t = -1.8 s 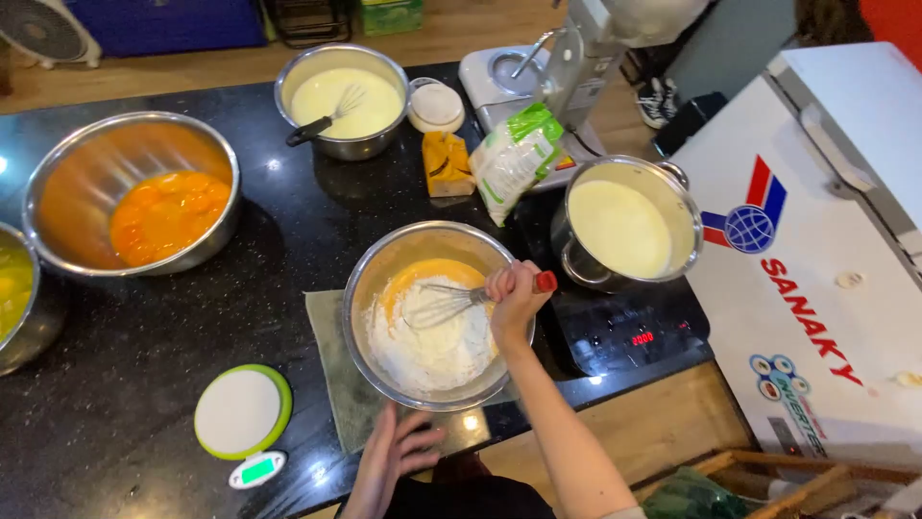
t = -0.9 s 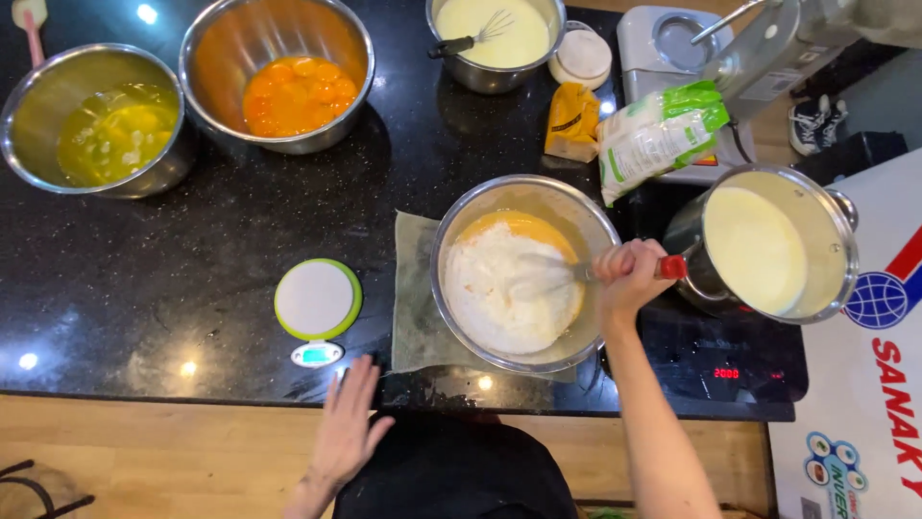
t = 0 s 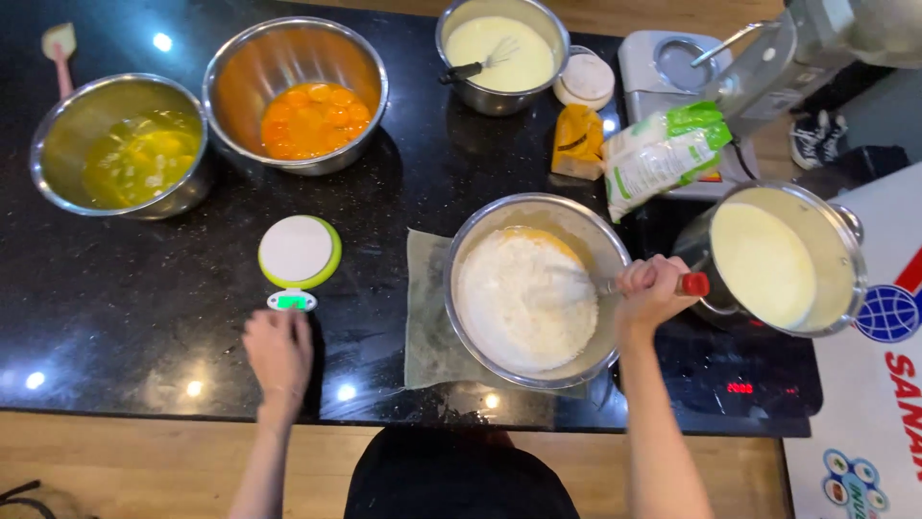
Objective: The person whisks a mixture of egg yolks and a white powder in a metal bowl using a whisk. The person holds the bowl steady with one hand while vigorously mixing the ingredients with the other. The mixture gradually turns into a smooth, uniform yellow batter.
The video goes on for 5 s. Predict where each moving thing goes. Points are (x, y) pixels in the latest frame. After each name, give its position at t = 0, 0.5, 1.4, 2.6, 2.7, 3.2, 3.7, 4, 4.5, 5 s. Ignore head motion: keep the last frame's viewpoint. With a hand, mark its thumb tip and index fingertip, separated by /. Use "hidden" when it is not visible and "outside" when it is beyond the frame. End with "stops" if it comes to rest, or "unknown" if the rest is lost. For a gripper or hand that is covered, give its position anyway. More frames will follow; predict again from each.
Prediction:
red-handled metal whisk: (611, 287) (587, 261) (608, 284) (480, 251) (490, 284) (567, 258) (606, 291) (602, 286) (570, 243) (600, 259)
left hand: (305, 320)/(296, 316) (317, 312)/(304, 301) (432, 285)/(421, 258) (442, 240)/(447, 242) (441, 240)/(449, 242) (431, 241)/(442, 244) (451, 266)/(456, 206) (481, 222)/(479, 177) (388, 298)/(375, 259) (382, 403)/(392, 397)
right hand: (652, 257)/(649, 289) (636, 234)/(625, 262) (635, 249)/(639, 278) (450, 205)/(466, 233) (467, 251)/(481, 277) (606, 234)/(598, 261) (624, 250)/(632, 282) (614, 248)/(624, 279) (599, 223)/(595, 245) (624, 234)/(626, 262)

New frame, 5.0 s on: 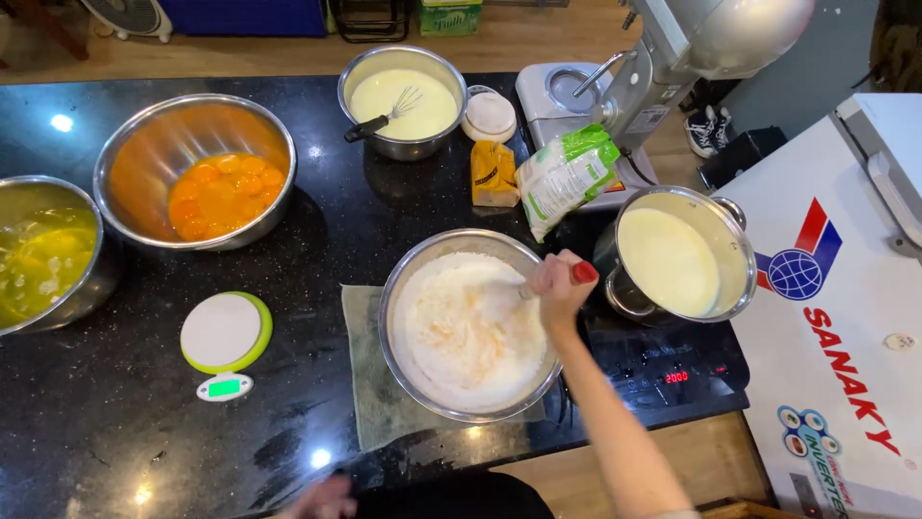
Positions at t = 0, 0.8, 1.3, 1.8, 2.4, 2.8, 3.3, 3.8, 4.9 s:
red-handled metal whisk: (527, 290) (499, 344) (485, 333) (543, 285) (433, 330) (539, 299) (534, 318) (534, 310) (449, 265)
left hand: (339, 478)/(350, 467) (381, 271)/(388, 294) (375, 273)/(382, 291) (388, 273)/(395, 274) stops
right hand: (544, 262)/(551, 288) (530, 318)/(535, 351) (517, 307)/(519, 337) (572, 231)/(570, 256) (399, 304)/(418, 326) (561, 263)/(568, 291) (553, 281)/(559, 308) (553, 274)/(557, 304) (427, 218)/(437, 234)

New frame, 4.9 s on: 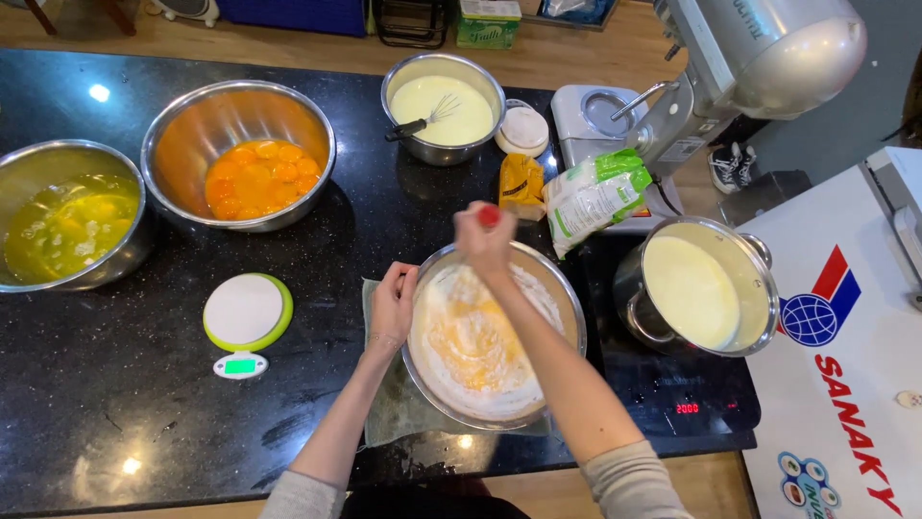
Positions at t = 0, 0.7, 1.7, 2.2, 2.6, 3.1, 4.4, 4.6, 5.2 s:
red-handled metal whisk: (475, 264) (536, 298) (539, 309) (517, 327) (520, 293) (584, 336) (518, 345) (553, 301) (525, 333)
right hand: (459, 215)/(468, 232) (557, 272)/(562, 298) (579, 290)/(567, 318) (566, 305)/(559, 331) (558, 265)/(548, 287) (620, 297)/(619, 330) (549, 306)/(556, 336) (562, 254)/(567, 276) (521, 313)/(535, 335)

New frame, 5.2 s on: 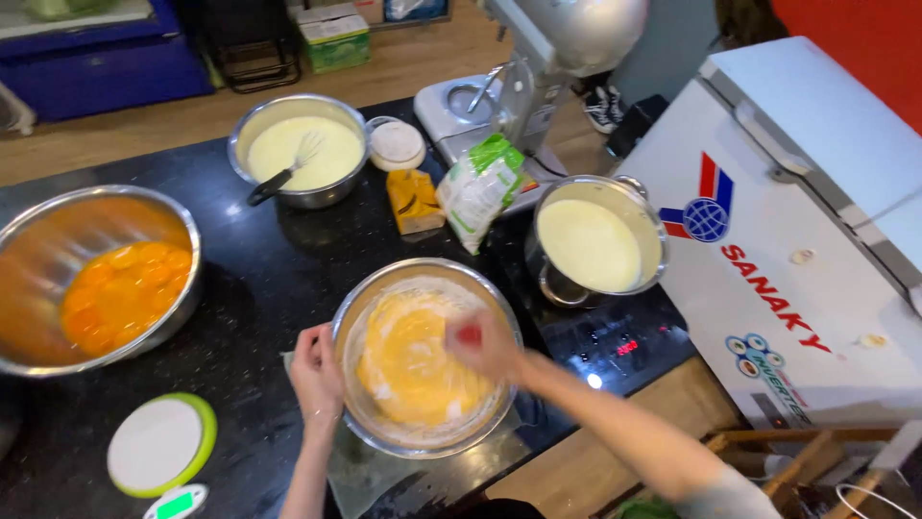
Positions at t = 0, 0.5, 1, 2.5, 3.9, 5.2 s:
red-handled metal whisk: (454, 353) (446, 364) (472, 345) (366, 310) (483, 286) (514, 357)
right hand: (444, 335)/(464, 351) (452, 330)/(455, 335) (471, 293)/(487, 307) (329, 263)/(343, 280) (493, 240)/(502, 253) (526, 331)/(547, 360)

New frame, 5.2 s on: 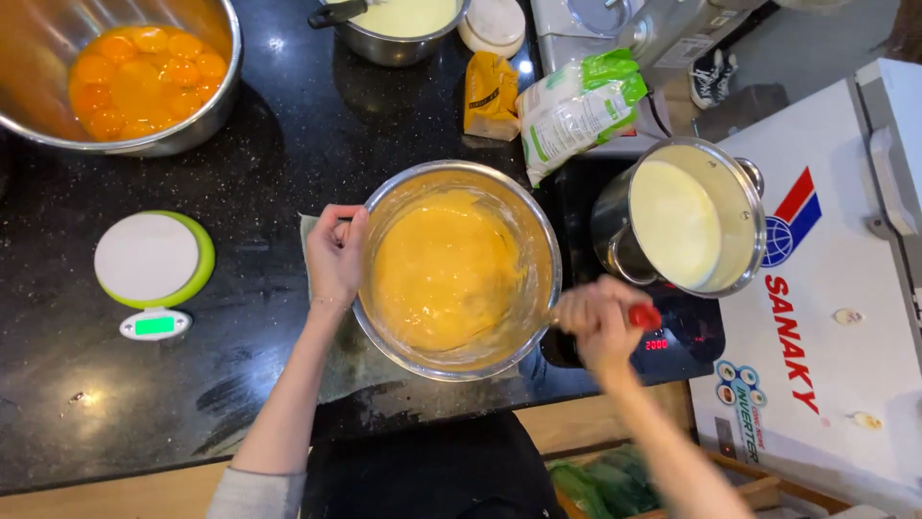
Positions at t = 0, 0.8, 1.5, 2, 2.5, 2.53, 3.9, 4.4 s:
red-handled metal whisk: (556, 313) (469, 345) (438, 261) (490, 302) (517, 246) (510, 224) (481, 275) (534, 243)
right hand: (583, 291)/(592, 330) (441, 376)/(482, 388) (418, 214)/(422, 244) (462, 282)/(474, 292) (504, 178)/(517, 197) (504, 157)/(512, 172) (507, 224)/(523, 252) (538, 192)/(549, 218)

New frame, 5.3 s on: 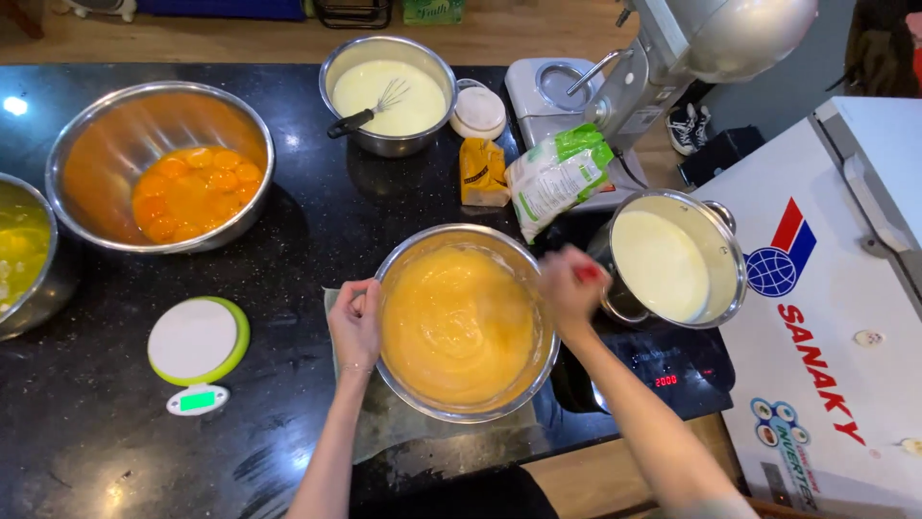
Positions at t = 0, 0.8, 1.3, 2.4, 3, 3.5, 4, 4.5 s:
red-handled metal whisk: (537, 296) (550, 368) (421, 348) (403, 286) (439, 328) (399, 339) (479, 342) (472, 353)
left hand: (377, 285)/(381, 287) (461, 295)/(454, 280) (415, 319)/(429, 328) (433, 238)/(421, 264) (450, 292)/(436, 322) (429, 291)/(405, 315) (540, 356)/(514, 358) (529, 420)/(521, 384)
right hand: (554, 254)/(567, 279) (577, 392)/(590, 377) (550, 375)/(560, 338) (526, 354)/(544, 313) (529, 351)/(546, 312) (527, 357)/(541, 317) (551, 354)/(543, 325) (470, 342)/(480, 368)

